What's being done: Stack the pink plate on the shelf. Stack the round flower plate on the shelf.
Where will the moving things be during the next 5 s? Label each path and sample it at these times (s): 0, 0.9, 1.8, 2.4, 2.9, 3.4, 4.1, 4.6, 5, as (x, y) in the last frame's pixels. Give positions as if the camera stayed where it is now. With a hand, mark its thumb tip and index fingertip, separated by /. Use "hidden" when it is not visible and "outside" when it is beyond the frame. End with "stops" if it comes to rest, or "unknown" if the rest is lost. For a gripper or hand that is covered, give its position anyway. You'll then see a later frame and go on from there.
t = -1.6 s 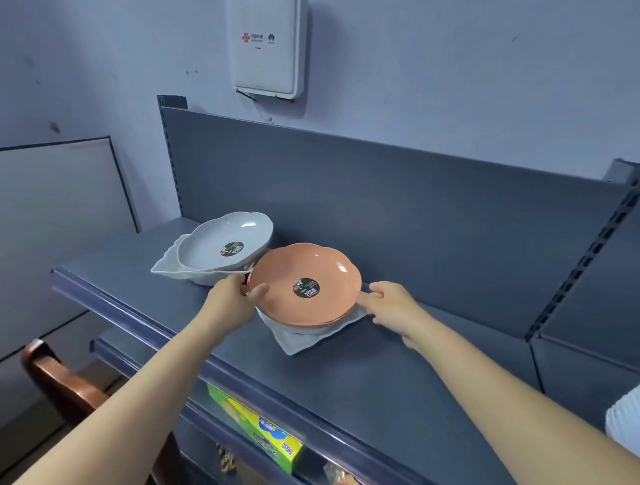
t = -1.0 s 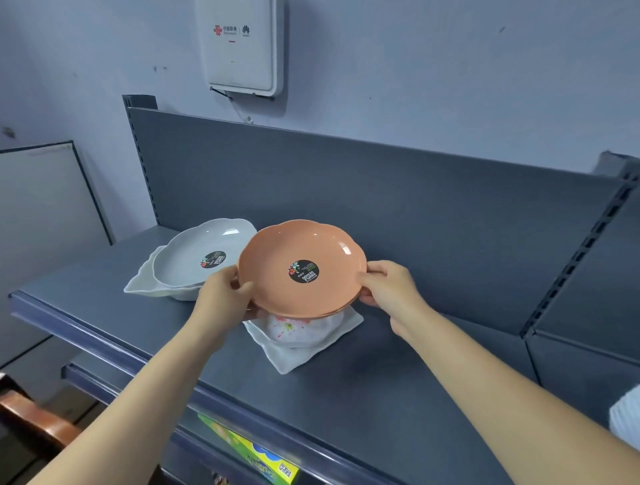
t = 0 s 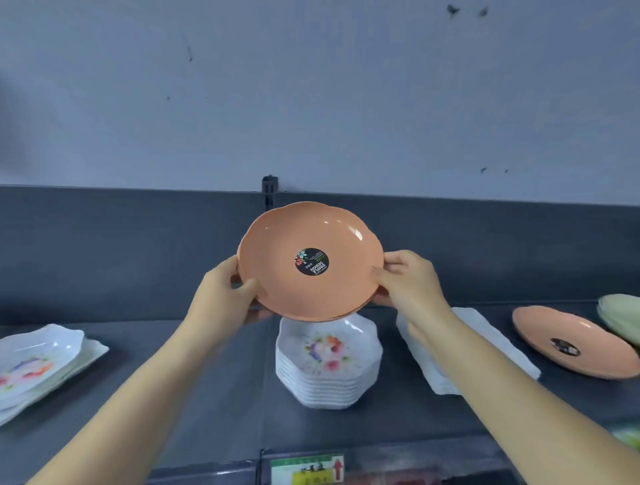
pink scalloped plate: (310, 260) (601, 332) (578, 334) stops
round flower plate: (30, 364) (30, 364) (30, 364) (30, 364) (30, 364) (30, 364) (30, 364) (11, 365) (22, 358)
left hand: (252, 287)/(271, 272) (556, 346)/(550, 335) (545, 337)/(541, 334) (490, 318)/(467, 300) (284, 403)/(253, 346) outside outside outside outside
right hand: (374, 272)/(373, 260) outside (639, 355)/(630, 354) (590, 305)/(569, 288) (443, 303)/(420, 278) (190, 346)/(178, 312) (80, 328)/(95, 312) (82, 332)/(83, 321) (85, 316)/(77, 322)

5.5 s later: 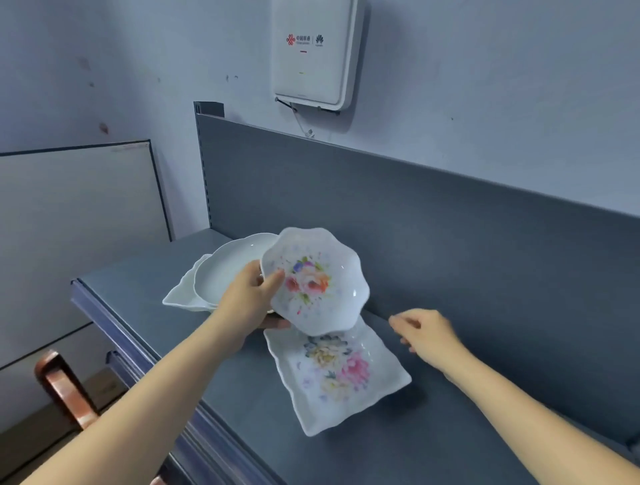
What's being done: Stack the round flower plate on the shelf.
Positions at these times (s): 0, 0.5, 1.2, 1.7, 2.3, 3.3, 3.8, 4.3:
round flower plate: (313, 280) (260, 258) (370, 260) outside outside outside outside outside
square plate with multicolored flowers: (337, 368) (334, 367) (515, 406) hidden hidden hidden hidden hidden
left hand: (282, 267)/(288, 267) (228, 257)/(238, 250) (335, 269)/(338, 252) outside outside outside unknown
right hand: (391, 317)/(389, 324) (373, 353)/(373, 354) (591, 380)/(584, 380) unknown

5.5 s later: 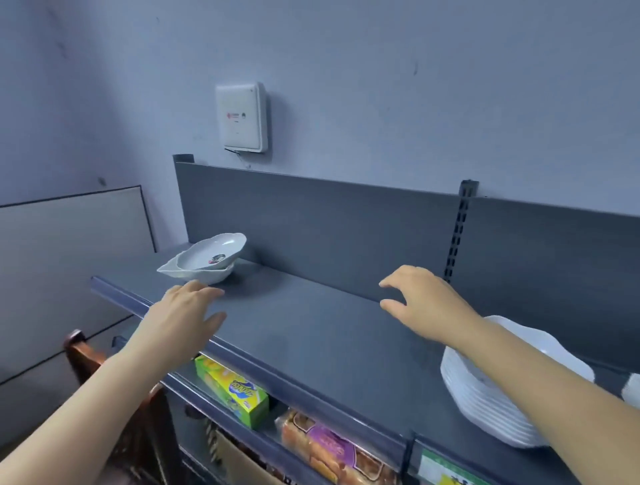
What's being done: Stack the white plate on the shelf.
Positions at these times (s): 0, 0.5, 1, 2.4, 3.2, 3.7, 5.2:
gray-white scalloped plate: (212, 251) (212, 251) (212, 251) (267, 226) (626, 321) outside outside
square plate with pink roses: (187, 270) (187, 270) (187, 270) (218, 241) (432, 300) outside outside
left hand: (225, 309)/(224, 285) (166, 290)/(162, 273) (152, 277)/(143, 264) (183, 243)/(180, 257) (369, 296)/(370, 317) (572, 331)/(571, 360) outside
right hand: (383, 293)/(377, 274) (273, 271)/(288, 270) (242, 248)/(249, 258) (301, 236)/(294, 234) outside outside unknown

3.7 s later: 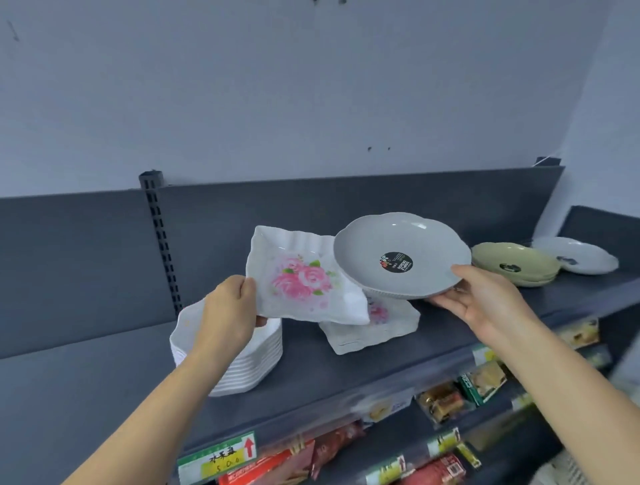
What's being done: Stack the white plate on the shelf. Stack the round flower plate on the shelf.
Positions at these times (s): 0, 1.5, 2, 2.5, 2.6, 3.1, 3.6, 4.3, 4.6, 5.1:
gray-white scalloped plate: (401, 255) (474, 248) (578, 219) (600, 233) (596, 237) (579, 248) (587, 240) hidden hidden hidden
square plate with pink roses: (301, 277) (360, 303) stops
left hand: (245, 281)/(251, 302) (422, 256)/(434, 246) (525, 224)/(526, 212) (554, 235)/(559, 233) (551, 239)/(555, 240) (539, 245)/(537, 248) (500, 217)/(498, 207) (232, 262)/(217, 236) outside outside
right hand: (448, 270)/(441, 264) (518, 264)/(511, 258) (613, 234)/(608, 227) (634, 255)/(625, 245) (630, 258)/(621, 250) (617, 263)/(604, 264) (570, 233)/(567, 222) (376, 222)/(358, 204) (232, 273)/(212, 246) outside

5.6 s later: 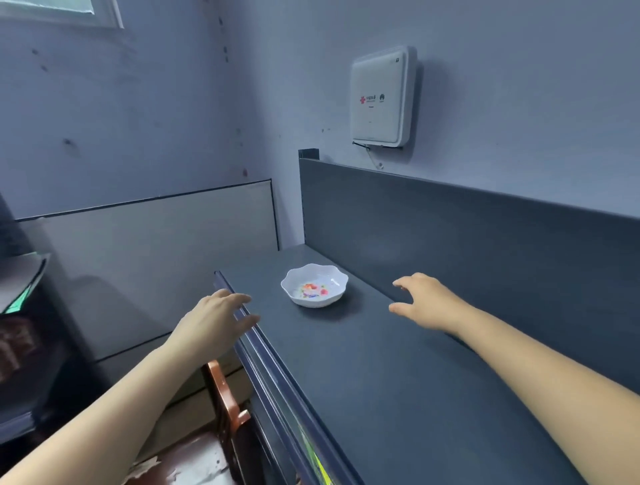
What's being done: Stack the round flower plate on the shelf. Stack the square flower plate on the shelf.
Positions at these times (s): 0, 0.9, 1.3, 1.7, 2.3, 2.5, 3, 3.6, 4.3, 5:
round flower plate: (314, 285) (323, 279) (376, 269) (560, 319) hidden hidden outside outside outside outside
left hand: (260, 313)/(250, 294) (288, 279)/(305, 276) (341, 259)/(360, 253) (493, 290)/(522, 283) outside outside outside outside unknown
right hand: (388, 301)/(393, 278) (354, 273)/(370, 275) (406, 276)/(403, 275) outside unknown

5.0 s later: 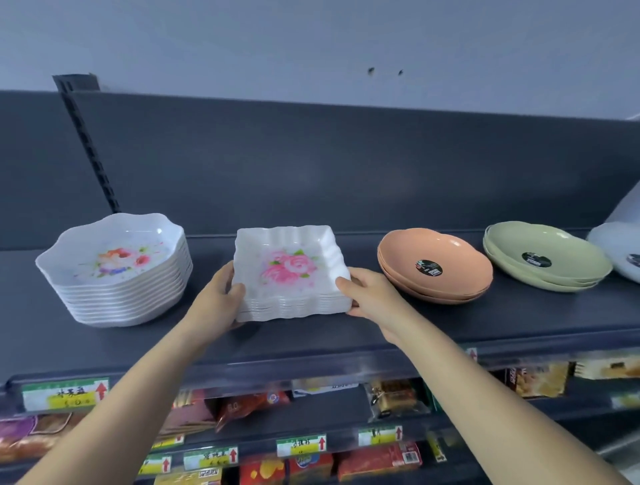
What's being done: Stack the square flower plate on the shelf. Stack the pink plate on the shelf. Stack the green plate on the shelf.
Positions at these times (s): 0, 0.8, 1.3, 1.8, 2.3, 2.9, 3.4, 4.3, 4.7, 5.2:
pink scalloped plate: (434, 262) (434, 262) (434, 262) (430, 267) (423, 270) stops
green scalloped plate: (546, 253) (546, 253) (546, 253) (546, 253) (546, 253) (546, 253) (541, 250) (534, 256) stops
left hand: (239, 290)/(262, 269) (237, 289)/(251, 281) (320, 257)/(322, 225) (394, 247)/(382, 257) (378, 260)/(384, 268) (367, 254)/(373, 263) (401, 223)/(392, 223) (485, 242)/(481, 240) (480, 240)/(483, 240) (540, 219)/(518, 213)
right hand: (339, 281)/(328, 279) (374, 271)/(382, 256) (467, 304)/(468, 284) (475, 298)/(475, 289) (501, 280)/(514, 278) (531, 268)/(547, 276) (530, 271)/(534, 277) (603, 270)/(596, 270) (596, 272)/(587, 258) outside

